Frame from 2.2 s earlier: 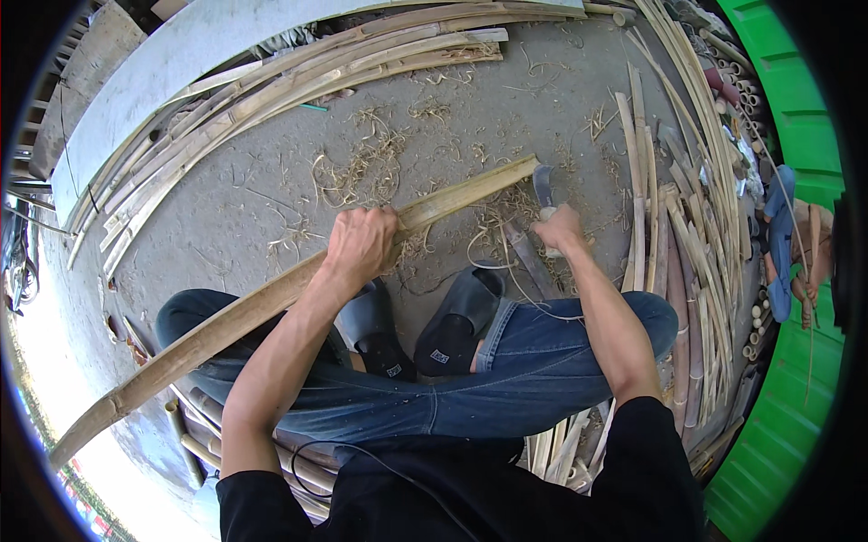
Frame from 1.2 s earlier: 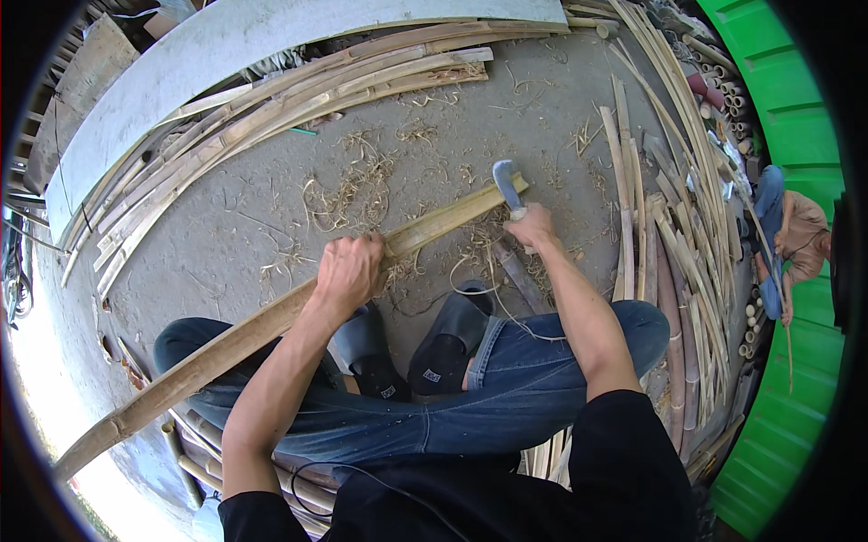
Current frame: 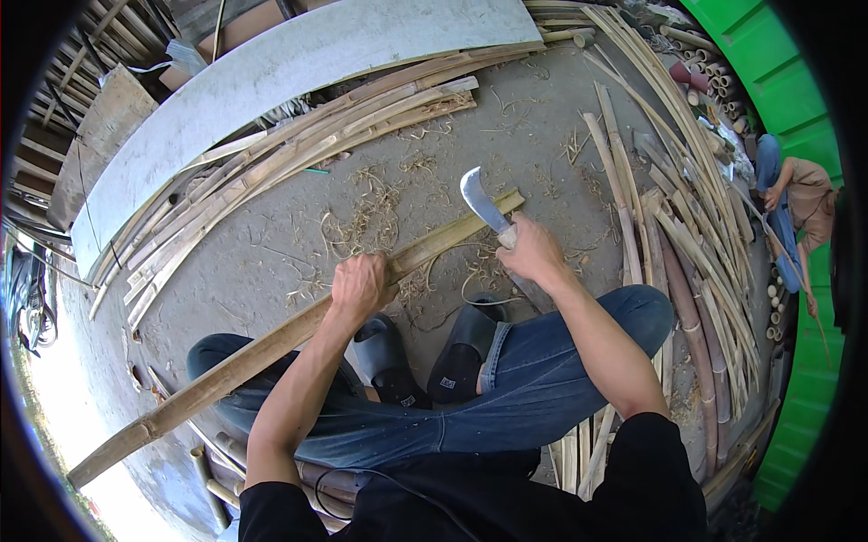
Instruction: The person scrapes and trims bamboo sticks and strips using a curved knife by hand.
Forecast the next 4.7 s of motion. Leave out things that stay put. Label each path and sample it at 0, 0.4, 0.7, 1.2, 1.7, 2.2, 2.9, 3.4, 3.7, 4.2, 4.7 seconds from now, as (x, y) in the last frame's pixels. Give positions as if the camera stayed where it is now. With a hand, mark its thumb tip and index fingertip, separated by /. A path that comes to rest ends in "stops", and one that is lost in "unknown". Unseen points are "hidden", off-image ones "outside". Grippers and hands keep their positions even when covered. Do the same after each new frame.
long split bamboo strip: (292, 333) (288, 337) (301, 327) (282, 319) (343, 201) (313, 279) (358, 263) (361, 266) (366, 258) (372, 251) (371, 244)
curved knife: (488, 211) (510, 218) (468, 226) (470, 217) (511, 174) (471, 197) (534, 150) (498, 173) (478, 180) (493, 167) (510, 177)
left hand: (394, 285)/(375, 273) (395, 292)/(373, 263) (272, 366)/(229, 298) (143, 422)/(131, 425) (234, 337)/(199, 351) (329, 314)/(273, 253) (332, 302)/(324, 269) (330, 309)/(321, 271) (329, 309)/(320, 273) (327, 306)/(321, 271) (330, 299)/(322, 263)
right hand: (501, 251)/(516, 226) (521, 254)/(529, 242) (482, 261)/(493, 244) (484, 257)/(496, 239) (510, 213)/(533, 193) (476, 235)/(493, 205) (532, 183)/(546, 172) (494, 210)/(505, 199) (477, 216)/(487, 208) (497, 201)/(505, 193) (503, 211)/(517, 197)

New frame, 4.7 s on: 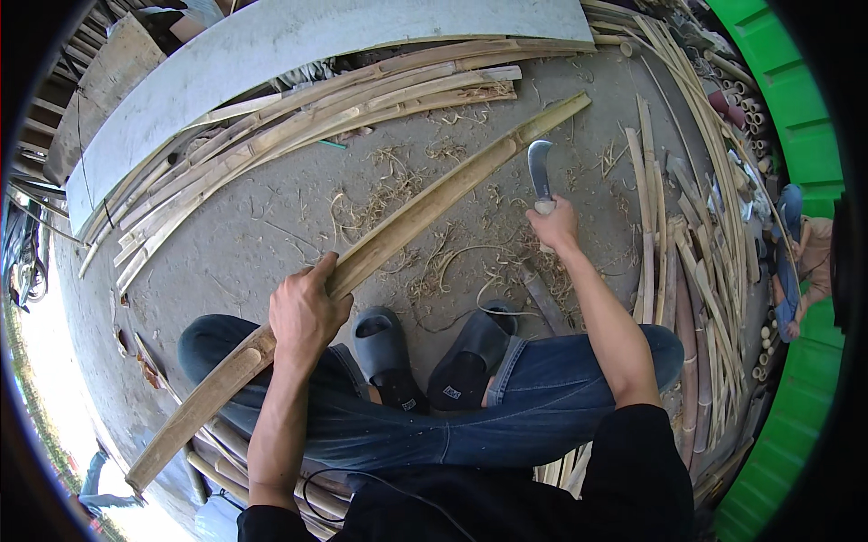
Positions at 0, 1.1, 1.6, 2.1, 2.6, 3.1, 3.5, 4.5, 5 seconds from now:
long split bamboo strip: (387, 237) (384, 238) (373, 245) (371, 257) (370, 255) (372, 249) (368, 251) (378, 237) (372, 238)
curved knife: (540, 179) (534, 149) (529, 156) (513, 177) (461, 212) (499, 178) (421, 248) (522, 159) (482, 151)
left hand: (336, 296)/(330, 255) (331, 303)/(323, 263) (327, 308)/(319, 268) (326, 311)/(319, 272) (328, 307)/(317, 285) (333, 298)/(322, 275) stops
right hand: (527, 214)/(543, 200) (521, 188)/(533, 177) (516, 191)/(528, 185) (503, 215)/(513, 208) (477, 239)/(485, 228) (491, 217)/(503, 208) (440, 287)/(449, 266) (515, 192)/(525, 189) (495, 183)/(505, 172)

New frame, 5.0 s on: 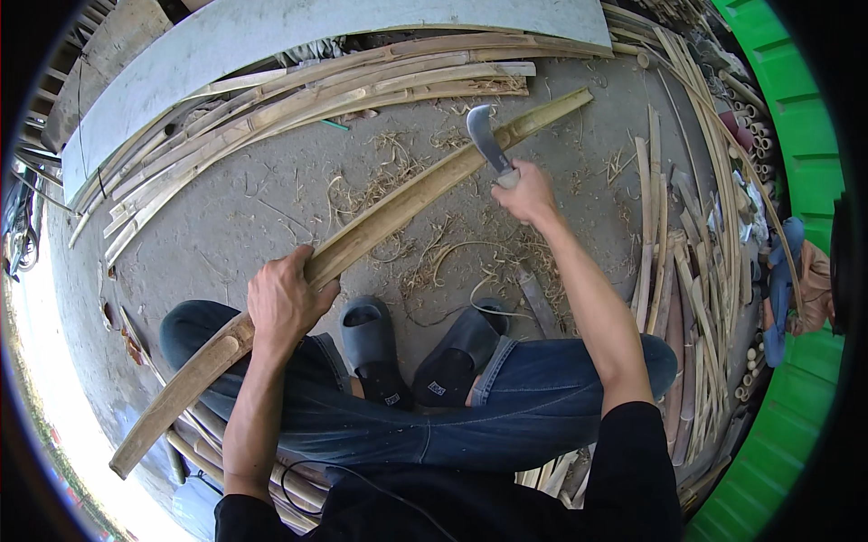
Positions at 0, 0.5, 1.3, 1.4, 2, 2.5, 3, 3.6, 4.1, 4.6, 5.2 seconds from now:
long split bamboo strip: (372, 226) (369, 232) (356, 232) (350, 243) (329, 247) (387, 230) (379, 243) (391, 229) (389, 221) stops
curved knife: (491, 148) (484, 157) (400, 231) (431, 202) (541, 209) (556, 213) (431, 246) (537, 180) (516, 173) (479, 175) (524, 178)
left hand: (329, 283)/(309, 260) (328, 282)/(313, 258) (330, 292)/(307, 233) (330, 310)/(293, 222) (142, 416)/(130, 422) (202, 390)/(173, 377) (190, 364)/(181, 388) (186, 357)/(175, 392) stops
right hand: (501, 181)/(512, 172) (492, 193)/(501, 177) (419, 280)/(427, 249) (437, 256)/(449, 230) (546, 259)/(560, 239) (555, 259)/(573, 234) (454, 284)/(468, 255) (516, 215)/(534, 206) (497, 210)/(519, 199) (470, 222)/(493, 204) (510, 218)/(533, 204)

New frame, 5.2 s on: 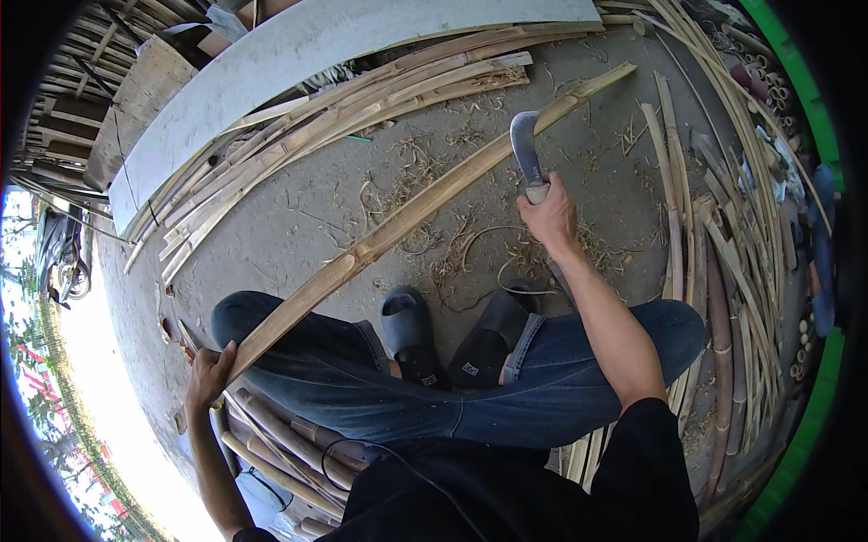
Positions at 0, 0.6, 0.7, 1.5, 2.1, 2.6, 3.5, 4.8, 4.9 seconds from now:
curved knife: (528, 157) (545, 169) (525, 179) (515, 182) (528, 165) (529, 157) (512, 161) (464, 205) (481, 200)
right hand: (519, 197)/(541, 181) (540, 199)/(552, 194) (527, 206)/(540, 199) (523, 208)/(534, 202) (521, 202)/(532, 198) (517, 203)/(528, 197) (497, 214)/(507, 209) (471, 250)/(487, 232) (475, 247)/(493, 230)

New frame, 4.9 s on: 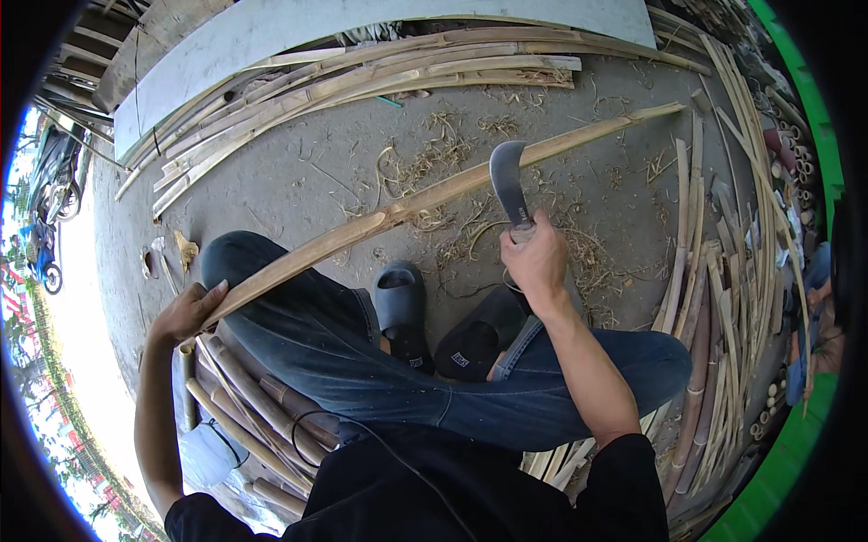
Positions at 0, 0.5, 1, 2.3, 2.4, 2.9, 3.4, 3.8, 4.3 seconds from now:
curved knife: (511, 194) (409, 232) (414, 223) (506, 209) (518, 209) (486, 198) (516, 167) (499, 175) (521, 156)
left hand: (224, 283)/(214, 326) (221, 282)/(211, 322) (223, 280)/(212, 322) (341, 272)/(336, 234) (342, 266)/(336, 233) (348, 245)/(320, 250) (347, 245)/(319, 251) (346, 246)/(318, 254) (348, 252)/(319, 257)
right hand: (496, 240)/(517, 227) (440, 265)/(460, 240) (434, 262)/(455, 243) (496, 258)/(516, 242) (508, 257)/(528, 240) (495, 235)/(519, 221) (513, 224)/(532, 204) (513, 221)/(531, 201) (526, 215)/(547, 196)

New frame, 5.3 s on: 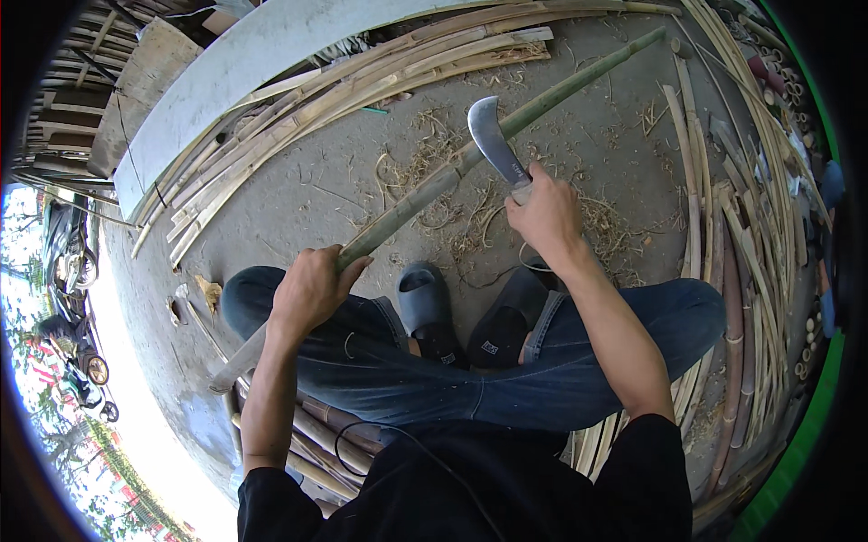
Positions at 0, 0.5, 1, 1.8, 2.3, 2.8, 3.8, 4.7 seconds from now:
long split bamboo strip: (427, 192) (436, 188) (429, 209) (449, 194) (452, 188) (469, 194) stops
curved knife: (498, 152) (567, 171) (499, 188) (447, 177) (486, 159) (594, 113) (518, 135) (530, 141)
left hand: (367, 262)/(339, 271) (375, 261)/(348, 279) (402, 252)/(369, 261) (409, 255)/(378, 262) (422, 232)/(392, 241) (413, 268)/(386, 277) (413, 270)/(386, 278) (408, 274)/(382, 274)
right hand: (497, 222)/(512, 195) (558, 232)/(576, 203) (498, 223)/(516, 206) (500, 216)/(507, 195) (526, 201)/(534, 182) (597, 167)/(605, 158) (541, 168)/(557, 153) (523, 183)/(533, 182)

